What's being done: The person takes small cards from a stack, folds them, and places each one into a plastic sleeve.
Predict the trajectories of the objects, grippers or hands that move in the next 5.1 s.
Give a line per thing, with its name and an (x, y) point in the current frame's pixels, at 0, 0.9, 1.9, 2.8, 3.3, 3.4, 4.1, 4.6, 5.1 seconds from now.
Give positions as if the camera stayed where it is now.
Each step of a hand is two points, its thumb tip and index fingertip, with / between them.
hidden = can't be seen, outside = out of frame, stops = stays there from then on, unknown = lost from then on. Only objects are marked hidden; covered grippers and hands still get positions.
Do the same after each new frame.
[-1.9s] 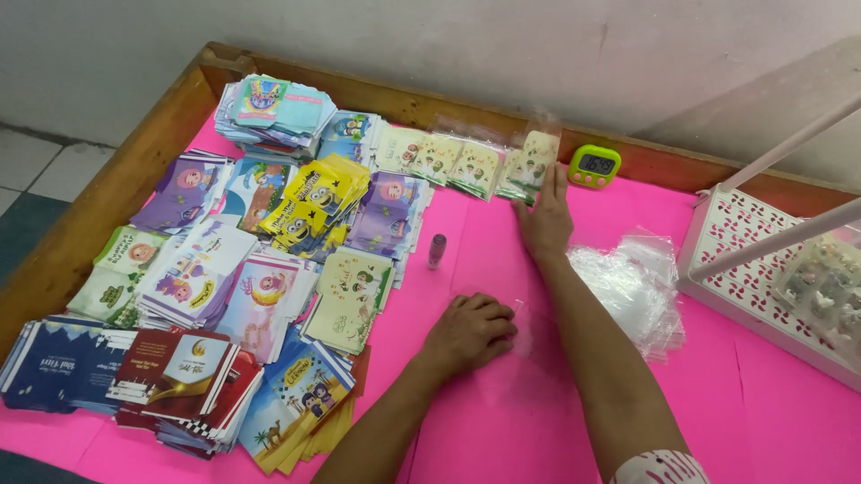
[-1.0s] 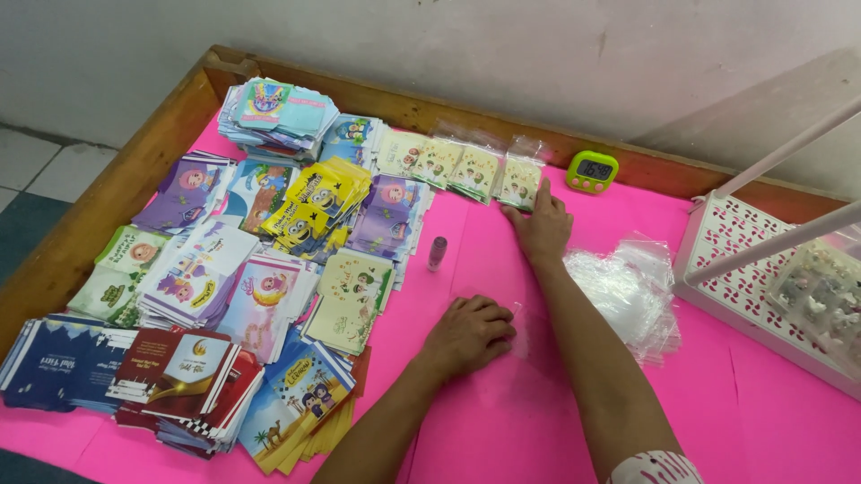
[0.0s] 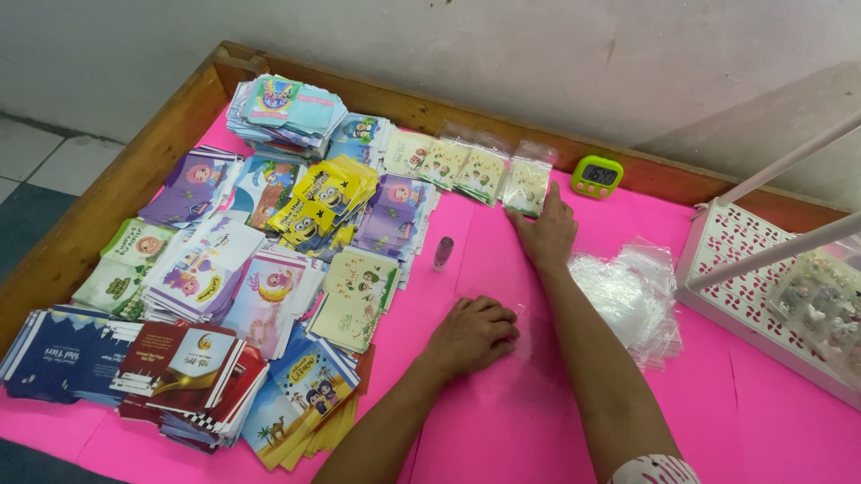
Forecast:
cream printed card with white back: (354, 297) (354, 297) (356, 287) (487, 319) (488, 344) (489, 345) (481, 349) (485, 355) (490, 352)
purple glue stick: (443, 253) (443, 253) (443, 253) (443, 253) (443, 253) (443, 253) (443, 253) (445, 248) (459, 261)
left hand: (511, 345)/(512, 336) (502, 324)/(506, 316) (393, 287)/(396, 285) (471, 293)/(471, 275) (468, 305)/(473, 284) (469, 306)/(475, 286) (460, 268)/(437, 243) (459, 264)/(444, 261) (474, 282)/(467, 272)
right hand: (505, 212)/(554, 182) (508, 245)/(542, 230) (489, 337)/(496, 318) (509, 330)/(526, 296) (517, 328)/(518, 305) (517, 329)/(518, 304) (514, 329)/(511, 318) (516, 318)/(514, 315) (518, 318)/(515, 318)

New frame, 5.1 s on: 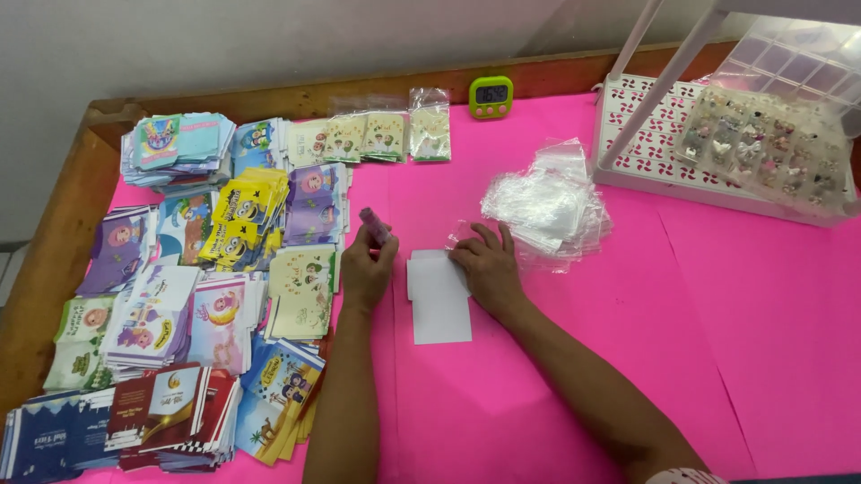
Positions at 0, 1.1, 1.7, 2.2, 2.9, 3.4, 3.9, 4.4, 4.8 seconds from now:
purple glue stick: (374, 226) (389, 235) (408, 240) (409, 255) (394, 255) (402, 244) (418, 238) (432, 233) (446, 230)
left hand: (392, 240)/(388, 233) (405, 239)/(395, 222) (417, 247)/(414, 229) (415, 264)/(417, 254) (405, 255)/(401, 245) (414, 246)/(406, 235) (429, 247)/(418, 226) (443, 242)/(432, 221) (457, 240)/(448, 219)
right hand: (456, 257)/(453, 258) (446, 267)/(444, 256) (441, 272)/(444, 256) (442, 273)/(445, 258) (440, 276)/(442, 261) (438, 280)/(442, 267) (440, 284)/(446, 274) stops

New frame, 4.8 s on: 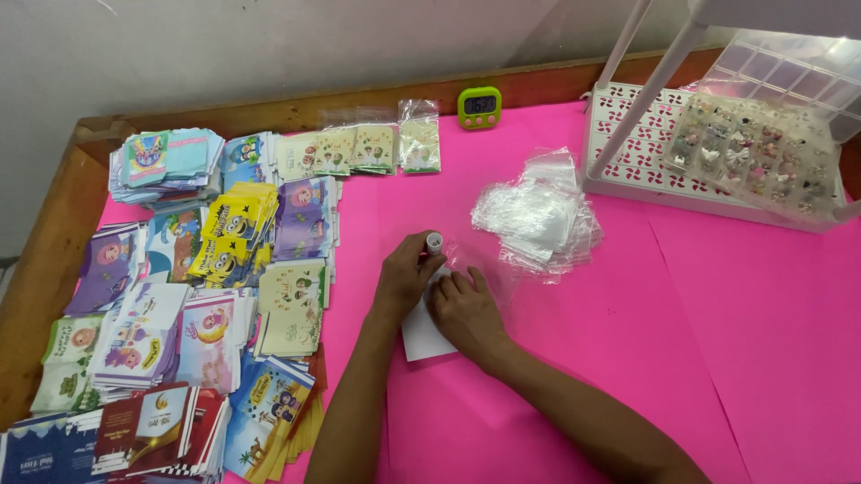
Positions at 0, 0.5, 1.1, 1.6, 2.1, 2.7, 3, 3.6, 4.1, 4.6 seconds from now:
purple glue stick: (433, 245) (428, 253) (355, 229) (344, 234) stops
left hand: (444, 255)/(435, 233) (445, 262)/(438, 241) (363, 240)/(340, 220) (353, 248)/(323, 227) (369, 282)/(378, 278) (383, 280)/(388, 279) (389, 279)/(389, 276) (395, 277)/(388, 268) (395, 294)/(388, 257) (398, 307)/(395, 275)
right hand: (434, 297)/(435, 286) (431, 298)/(437, 288) (429, 296)/(434, 263) (426, 296)/(431, 261) (426, 298)/(435, 276) (428, 298)/(427, 272) (426, 298)/(427, 270) (427, 297)/(428, 268) (426, 298)/(429, 268) (425, 297)/(426, 250)

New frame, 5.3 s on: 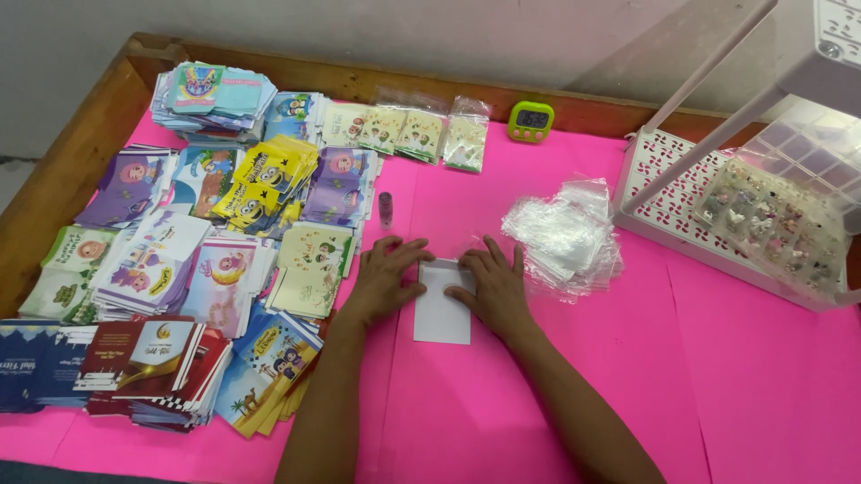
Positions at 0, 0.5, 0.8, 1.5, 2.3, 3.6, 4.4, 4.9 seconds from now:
cream printed card with white back: (443, 301) (442, 301) (443, 303) (441, 300) (440, 300) (446, 294) (443, 277) (442, 275)
left hand: (422, 288)/(432, 261) (419, 285)/(431, 268) (423, 288)/(451, 268) (425, 262)/(431, 247) (419, 294)/(428, 254) (420, 307)/(422, 297) (420, 293)/(427, 242) (437, 293)/(433, 244)
right hand: (445, 291)/(460, 264) (445, 291)/(457, 263) (447, 288)/(455, 266) (444, 293)/(454, 265) (439, 347)/(453, 266) (453, 306)/(454, 263) (456, 288)/(467, 243) (451, 295)/(457, 266)

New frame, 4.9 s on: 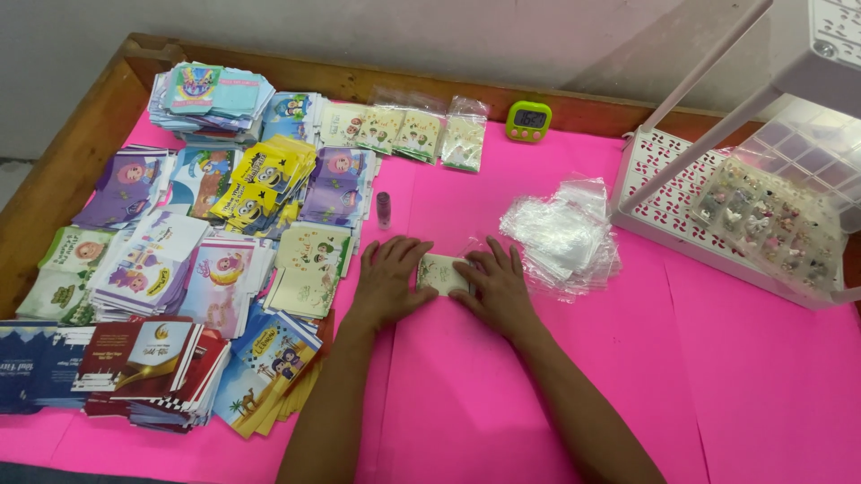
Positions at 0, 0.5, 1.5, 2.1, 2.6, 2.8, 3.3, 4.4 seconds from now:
cream printed card with white back: (441, 274) (442, 275) (428, 244) (448, 253) (433, 259) (429, 260) (427, 262) (435, 288)
clear plastic sleeve: hidden hidden (486, 255) (486, 255) (486, 255) (477, 255) (480, 262) (476, 311)
left hand: (436, 293)/(431, 244) (417, 286)/(428, 252) (402, 249)/(401, 247) (453, 287)/(439, 268) (422, 265)/(412, 223) (416, 266)/(416, 224) (420, 267)/(426, 257) (434, 282)/(432, 285)
right hand: (450, 294)/(456, 266) (449, 293)/(455, 264) (452, 287)/(453, 268) (449, 304)/(453, 262) (470, 273)/(468, 259) (485, 263)/(489, 250) (484, 266)/(480, 260) (457, 292)/(453, 276)

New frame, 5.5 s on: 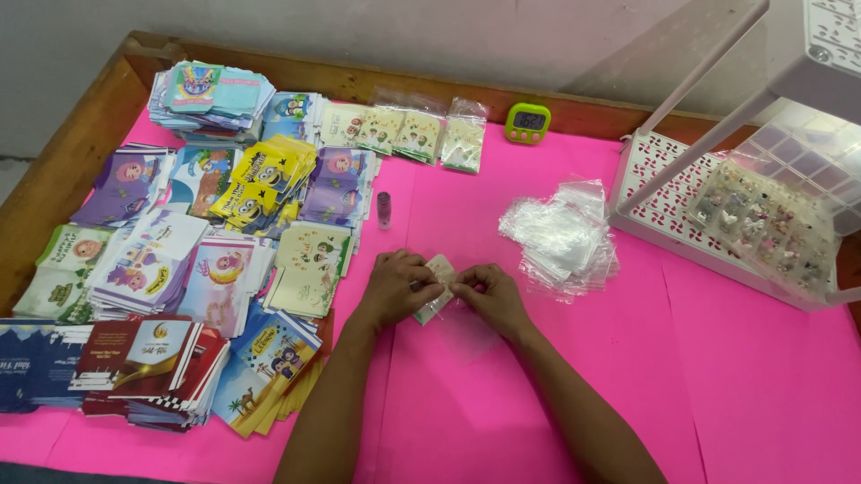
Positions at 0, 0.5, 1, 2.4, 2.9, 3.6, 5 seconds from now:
cream printed card with white back: (435, 289) (432, 286) (438, 245) (438, 257) (442, 262) (446, 260) (444, 255)
left hand: (442, 291)/(436, 288) (439, 277)/(430, 288) (432, 263)/(437, 236) (434, 279)/(440, 250) (443, 278)/(448, 254) (439, 271)/(449, 249) (447, 277)/(442, 246)
right hand: (448, 289)/(452, 283) (453, 286)/(453, 278) (448, 291)/(449, 278) (458, 281)/(458, 267) (461, 274)/(463, 265) (460, 281)/(458, 269) (451, 295)/(456, 280)

